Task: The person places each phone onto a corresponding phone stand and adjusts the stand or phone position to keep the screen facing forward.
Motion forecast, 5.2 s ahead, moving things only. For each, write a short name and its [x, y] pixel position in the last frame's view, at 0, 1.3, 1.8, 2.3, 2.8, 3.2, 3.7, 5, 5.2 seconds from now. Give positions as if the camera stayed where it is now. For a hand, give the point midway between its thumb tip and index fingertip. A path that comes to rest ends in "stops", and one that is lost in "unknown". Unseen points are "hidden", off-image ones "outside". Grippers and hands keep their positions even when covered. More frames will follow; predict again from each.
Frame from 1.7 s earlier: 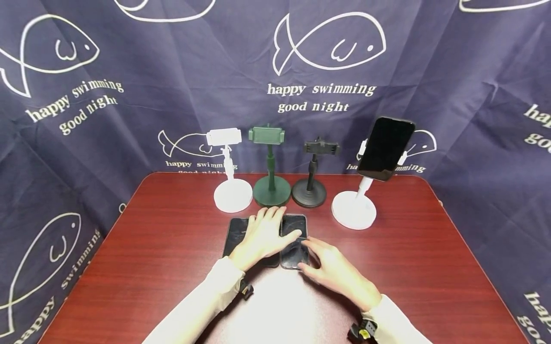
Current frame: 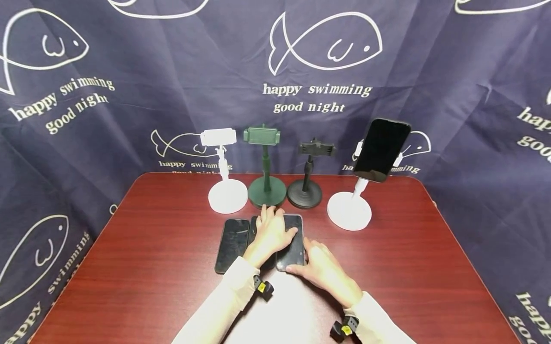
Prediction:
phone in pale lavender case: [290, 243] [293, 238] [293, 227] [291, 209] [293, 208] [292, 209] [295, 209] [308, 197] [312, 192]
left hand: [295, 221] [292, 209] [290, 197] [287, 188] [293, 201] [290, 202] [294, 202] [306, 209] [308, 205]
right hand: [298, 257] [296, 259] [298, 242] [295, 223] [297, 219] [297, 218] [304, 217] [318, 208] [324, 204]

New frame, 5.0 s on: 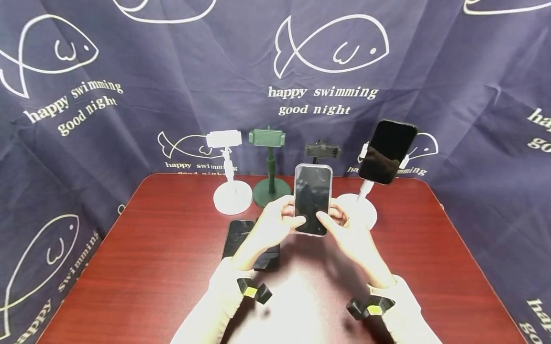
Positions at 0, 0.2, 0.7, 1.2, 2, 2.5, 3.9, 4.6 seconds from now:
phone in pale lavender case: [313, 200] [317, 195] [334, 175] [332, 161] [328, 152] [328, 151] [327, 149] [324, 148]
left hand: [311, 212] [313, 207] [311, 187] [312, 163] [316, 149] [318, 149] stops
right hand: [322, 211] [328, 207] [344, 189] [342, 175] [337, 164] [336, 162] [342, 154] [337, 153]

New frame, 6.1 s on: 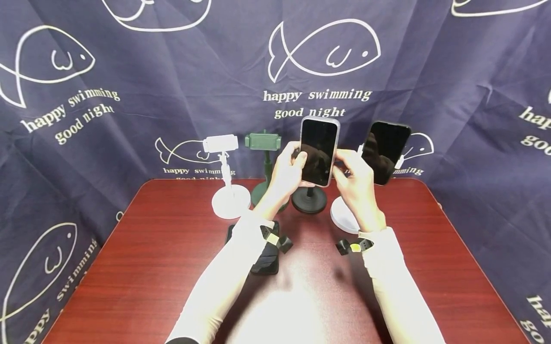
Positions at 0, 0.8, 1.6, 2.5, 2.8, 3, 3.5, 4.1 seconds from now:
right hand: [339, 158] [342, 159] [347, 159] [350, 159] [350, 160] [349, 159] [346, 158] [342, 157]

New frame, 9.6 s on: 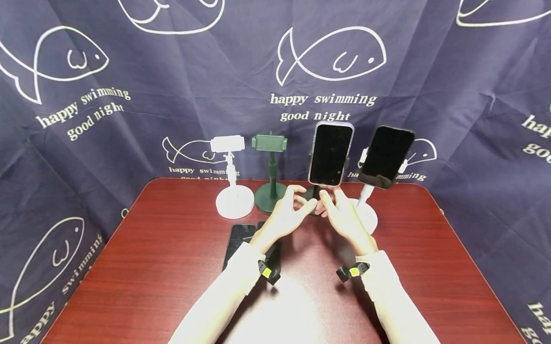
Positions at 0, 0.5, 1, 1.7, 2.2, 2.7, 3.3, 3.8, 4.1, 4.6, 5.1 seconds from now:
left hand: [315, 196] [299, 209] [282, 199] [270, 176] [265, 148] [261, 138] [263, 141] [264, 145] [265, 148] [264, 152] [264, 154]
right hand: [326, 191] [317, 207] [299, 218] [284, 215] [284, 210] [282, 206] [281, 209] [283, 212] [284, 215] stops

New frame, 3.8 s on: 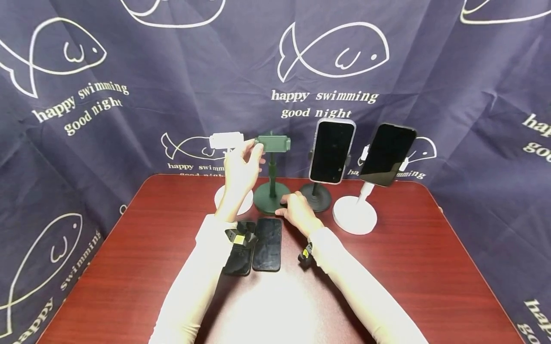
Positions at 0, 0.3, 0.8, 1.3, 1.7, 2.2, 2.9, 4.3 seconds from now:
left hand: [265, 142] [266, 145] [265, 149] [264, 151] [264, 155] [265, 155] [271, 186] [265, 229]
right hand: [283, 209] [284, 212] [284, 215] [284, 216] [283, 217] [283, 217] [284, 227] [276, 258]

